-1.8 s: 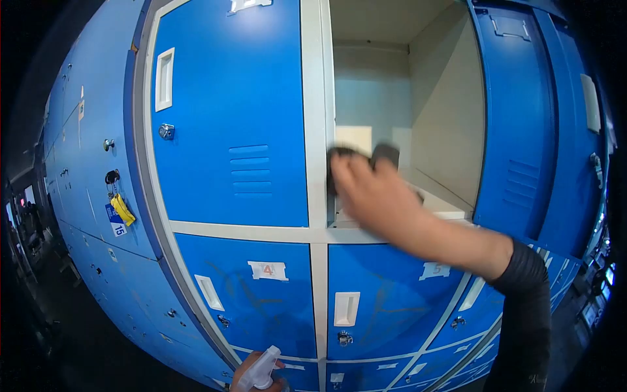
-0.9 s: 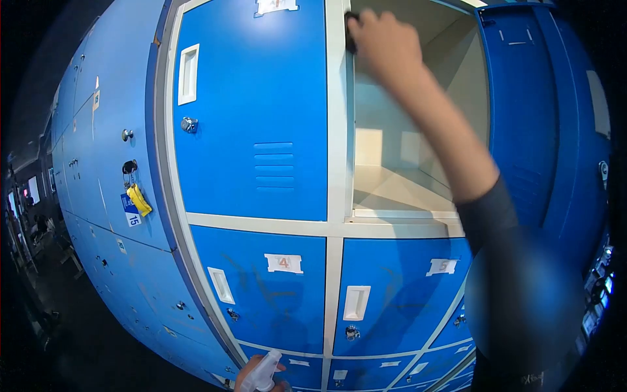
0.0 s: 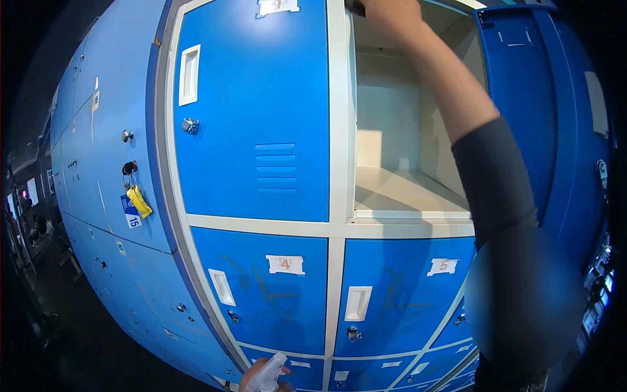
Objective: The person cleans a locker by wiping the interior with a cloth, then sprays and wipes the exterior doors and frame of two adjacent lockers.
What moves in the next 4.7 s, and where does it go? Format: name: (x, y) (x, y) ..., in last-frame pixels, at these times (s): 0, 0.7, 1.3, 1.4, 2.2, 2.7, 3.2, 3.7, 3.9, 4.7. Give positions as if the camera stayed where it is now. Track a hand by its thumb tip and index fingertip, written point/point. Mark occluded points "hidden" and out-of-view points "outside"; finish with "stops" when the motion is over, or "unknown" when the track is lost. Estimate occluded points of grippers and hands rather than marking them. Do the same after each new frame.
dark cleaning cloth: (355, 7) (375, 189) (353, 7) (357, 29) (326, 9) (337, 203) outside outside outside outside
clear spray bottle: (265, 376) (270, 377) (278, 379) (274, 383) (253, 391) outside outside outside outside outside
left hand: (282, 387)/(279, 357) (289, 387)/(286, 355) (297, 388)/(294, 359) outside/(290, 364) outside/(266, 375) outside/(282, 386) outside outside unknown
right hand: (364, 9)/outside (372, 212)/(360, 189) (365, 10)/outside (372, 47)/(354, 25) (335, 22)/(325, 3) (351, 222)/(334, 195) outside/(376, 382) outside outside outside

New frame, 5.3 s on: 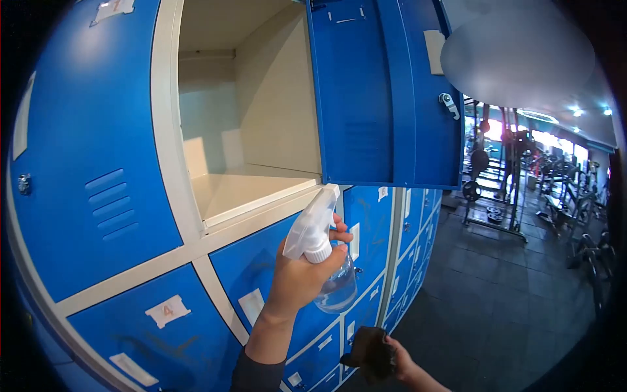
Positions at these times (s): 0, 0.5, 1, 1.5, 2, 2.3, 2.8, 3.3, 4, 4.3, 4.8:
dark cleaning cloth: (371, 355) (411, 154) (355, 75) (352, 51) (353, 105) (350, 37) (354, 102) (353, 54) (349, 100) (353, 132) (346, 40)
clear spray bottle: (321, 255) (296, 287) (295, 297) stops
left hand: (347, 248)/(339, 218) (314, 292)/(314, 255) (314, 302)/(313, 274) stops
right hand: (385, 334)/(368, 340) (404, 189)/(413, 130) (331, 81)/(327, 56) (322, 56)/(321, 33) (333, 122)/(331, 94) (320, 37)/(322, 17) (332, 118)/(329, 93) (323, 54)/(333, 27) (327, 107)/(356, 66) (340, 142)/(352, 101) (327, 32)/(327, 5)

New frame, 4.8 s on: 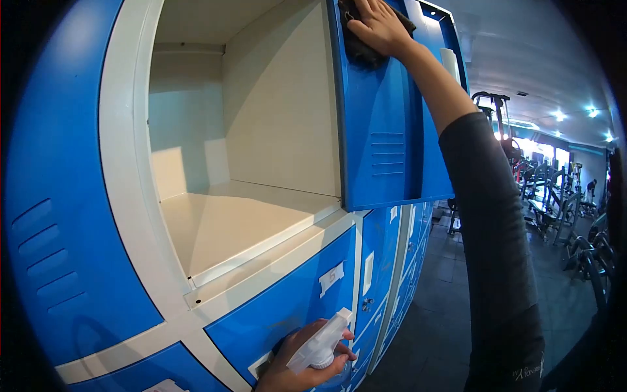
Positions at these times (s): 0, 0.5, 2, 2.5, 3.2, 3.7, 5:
dark cleaning cloth: (370, 35) (376, 33) (382, 106) (383, 88) (384, 104) (381, 87) (377, 38)
left hand: (345, 358)/(341, 325) (341, 362)/(342, 333) (350, 361)/(343, 332) (352, 355)/(344, 333) (340, 358)/(337, 328) (338, 357)/(337, 346) (338, 358)/(337, 347)
right hand: (349, 22)/outside (352, 12)/outside (359, 115)/(358, 77) (351, 90)/(358, 54) (359, 122)/(353, 88) (357, 92)/(356, 58) (352, 28)/(366, 2)

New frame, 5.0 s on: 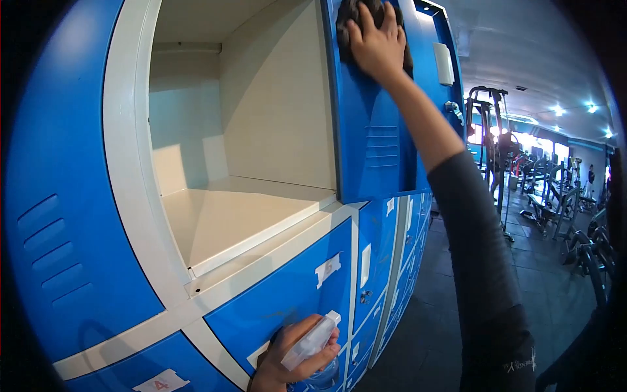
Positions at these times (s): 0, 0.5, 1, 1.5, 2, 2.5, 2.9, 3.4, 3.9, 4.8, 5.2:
dark cleaning cloth: (370, 34) (373, 47) (343, 95) (326, 19) (333, 153) (384, 206) (348, 214) (397, 204) (352, 211) (395, 204) (352, 209)
right hand: (346, 24)/outside (349, 48)/(356, 20) (349, 99)/(339, 68) (316, 18)/outside (340, 164)/(330, 128) (389, 214)/(407, 166) (354, 218)/(359, 196) (401, 213)/(405, 192) (366, 216)/(367, 195) (401, 209)/(400, 189) (358, 213)/(356, 193)

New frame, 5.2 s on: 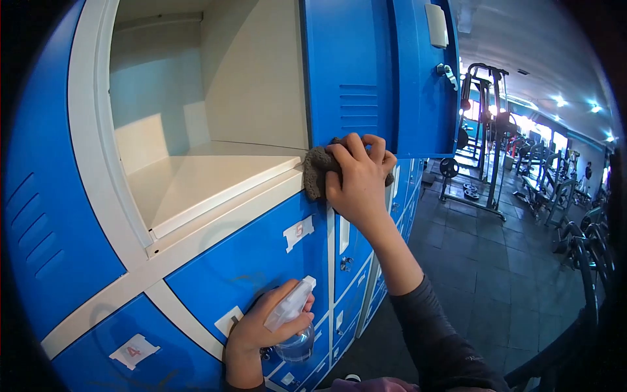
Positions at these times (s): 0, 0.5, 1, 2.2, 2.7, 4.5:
dark cleaning cloth: (325, 171) (362, 167) (372, 168) (332, 173) (338, 175) (424, 286)
clear spray bottle: (293, 319) (295, 321) (294, 322) (294, 321) (295, 323) (430, 234)
left hand: (314, 319)/(312, 300) (317, 319)/(314, 302) (315, 318)/(313, 302) (316, 318)/(314, 302) (316, 318)/(314, 303) (436, 221)/(421, 175)
right hand: (332, 175)/(329, 153) (367, 176)/(369, 153) (383, 169)/(384, 150) (348, 174)/(344, 154) (333, 170)/(328, 154) (440, 273)/(421, 264)

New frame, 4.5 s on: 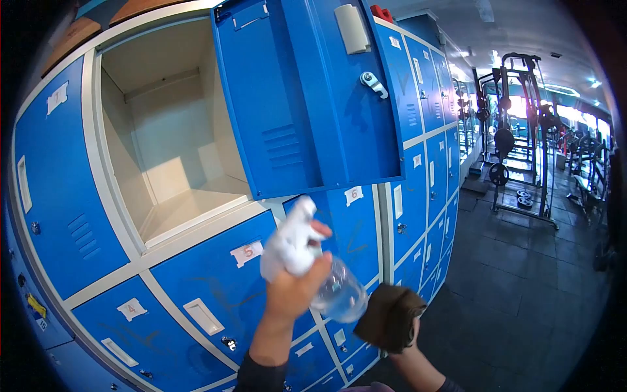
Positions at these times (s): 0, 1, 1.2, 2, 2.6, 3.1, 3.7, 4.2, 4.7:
dark cleaning cloth: (390, 318) (303, 73) (288, 19) (295, 46) (308, 104) (305, 36) (339, 54) (335, 6) (340, 16)
clear spray bottle: (313, 269) (286, 241) (287, 235) (281, 237) (277, 243) stops
left hand: (327, 256)/(309, 210) (293, 230)/(285, 190) (292, 227)/(284, 190) (292, 225)/(283, 190) (287, 230)/(277, 191) stops
right hand: (412, 307)/(392, 294) (288, 87)/(286, 51) (277, 20)/outside (281, 58)/(279, 24) (298, 124)/(294, 83) (283, 35)/(302, 4) (311, 67)/(327, 33) (314, 1)/outside (314, 18)/outside

